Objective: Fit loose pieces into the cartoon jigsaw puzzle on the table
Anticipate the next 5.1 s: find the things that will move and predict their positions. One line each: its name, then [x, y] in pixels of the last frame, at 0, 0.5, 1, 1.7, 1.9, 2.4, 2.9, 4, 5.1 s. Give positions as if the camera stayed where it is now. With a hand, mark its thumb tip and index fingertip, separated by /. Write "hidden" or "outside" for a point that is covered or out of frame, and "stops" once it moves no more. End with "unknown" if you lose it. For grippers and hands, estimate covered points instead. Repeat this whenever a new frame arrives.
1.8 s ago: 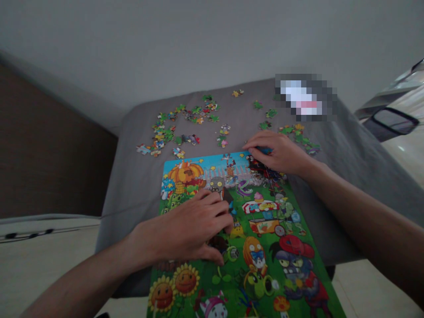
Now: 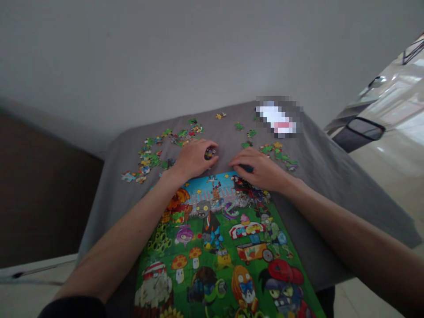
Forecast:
pink, green and white jigsaw piece: [209, 164] [209, 164] [208, 165] [228, 208] [228, 208] [229, 206] hidden [241, 208] [243, 213]
left hand: [217, 157]/[216, 148] [205, 152]/[207, 146] [209, 170]/[212, 155] [222, 193]/[224, 190] [225, 212]/[228, 201] [225, 210]/[233, 203] [242, 211]/[249, 221] [246, 211]/[244, 204] [209, 156]/[209, 147]
right hand: [236, 167]/[228, 172] [237, 166]/[229, 169] [239, 165]/[230, 168] [242, 162]/[234, 164] [243, 162]/[234, 164] [242, 162]/[234, 165] [242, 162]/[234, 165] [243, 162]/[235, 165] [245, 156]/[237, 158]

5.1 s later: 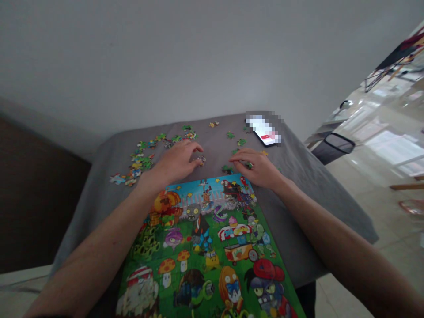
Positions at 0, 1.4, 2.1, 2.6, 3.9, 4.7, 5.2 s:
orange and green jigsaw piece: hidden [243, 151] [156, 222] [162, 221] [159, 226] [158, 226] [166, 229]
left hand: [201, 161]/[201, 153] [191, 174]/[196, 166] [169, 182]/[178, 178] [169, 182]/[178, 179] [172, 183]/[180, 183] stops
right hand: [235, 162]/[227, 164] [241, 149]/[240, 146] [156, 249]/[151, 241] [165, 261]/[159, 248] [157, 261]/[149, 258] [159, 264]/[151, 261] [161, 281]/[159, 268]

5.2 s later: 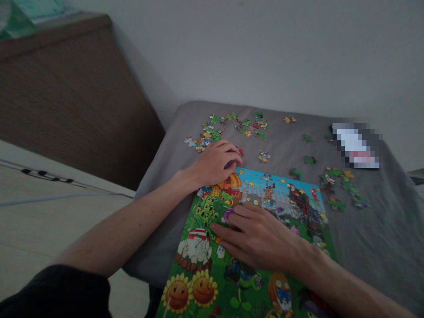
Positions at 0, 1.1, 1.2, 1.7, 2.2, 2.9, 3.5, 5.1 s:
left hand: [235, 162]/[241, 165] [233, 161]/[239, 164] [233, 161]/[239, 163] [234, 161]/[239, 164] [233, 161]/[239, 164] [234, 161]/[240, 164] [234, 160]/[240, 162] [253, 162]/[245, 184]
right hand: [217, 243]/[213, 231] [228, 228]/[222, 216] [225, 229]/[219, 211] [219, 228]/[216, 205] [224, 221]/[217, 206] [222, 220]/[216, 206] [223, 218]/[216, 214] [228, 211]/[218, 197]

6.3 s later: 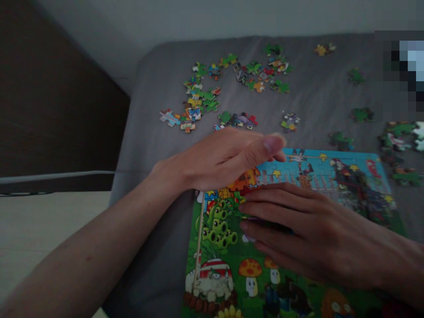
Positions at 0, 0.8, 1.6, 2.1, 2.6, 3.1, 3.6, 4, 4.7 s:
light blue and white jigsaw piece: [170, 117] [170, 117] [167, 119] [166, 120] [238, 171] [232, 177] [284, 177] [267, 170] [269, 154]
left hand: [278, 141]/[286, 166] [275, 155]/[279, 159] [210, 108]/[223, 108] [166, 126]/[166, 116] [233, 172]/[220, 168] [229, 180]/[217, 183] [275, 171]/[256, 175] [245, 137]/[245, 136] [262, 171]/[264, 138]
right hand: [257, 240]/[242, 231] [261, 227]/[240, 215] [261, 199]/[242, 189] [262, 200]/[241, 179] [287, 175]/[261, 165] [280, 179]/[256, 174] [280, 169]/[261, 158] [261, 176]/[250, 170] [266, 157]/[260, 148]

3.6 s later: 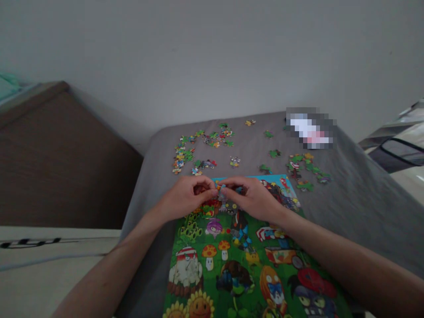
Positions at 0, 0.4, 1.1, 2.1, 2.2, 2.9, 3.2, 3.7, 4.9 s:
light blue and white jigsaw piece: [221, 193] [218, 191] [222, 182] hidden hidden hidden hidden hidden hidden
white and yellow jigsaw piece: [235, 162] [235, 162] [235, 162] [235, 162] [252, 164] [266, 200] [266, 194] [256, 190] [247, 165]
left hand: [218, 190]/[214, 196] [206, 175]/[209, 174] [223, 194]/[222, 174] [190, 163]/[195, 157] [192, 164]/[197, 159] [201, 169]/[204, 167] [203, 169]/[203, 167] [212, 181]/[217, 177] [205, 169]/[209, 164]
right hand: [222, 189]/[215, 185] [218, 196]/[213, 193] [224, 185]/[220, 180] [243, 167]/[239, 156] [255, 171]/[252, 163] [277, 223]/[275, 211] [274, 212]/[270, 206] [257, 193]/[255, 195] [272, 155]/[261, 149]

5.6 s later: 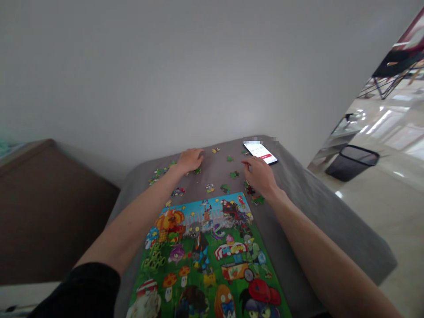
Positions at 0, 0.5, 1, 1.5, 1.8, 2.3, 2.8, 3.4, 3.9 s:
yellow and brown jigsaw piece: [215, 150] [219, 151] [213, 157] outside outside outside outside outside outside
left hand: [205, 159]/[203, 153] [221, 157]/[220, 152] [210, 163]/[216, 157] outside/[156, 317] outside outside/[165, 297] outside/[167, 295] outside/[167, 296] [169, 315]/[170, 279]
right hand: [247, 166]/[240, 164] [253, 161]/[245, 160] [249, 164]/[243, 165] [244, 169]/[238, 168] [244, 168]/[240, 166] [243, 170]/[237, 170] stops

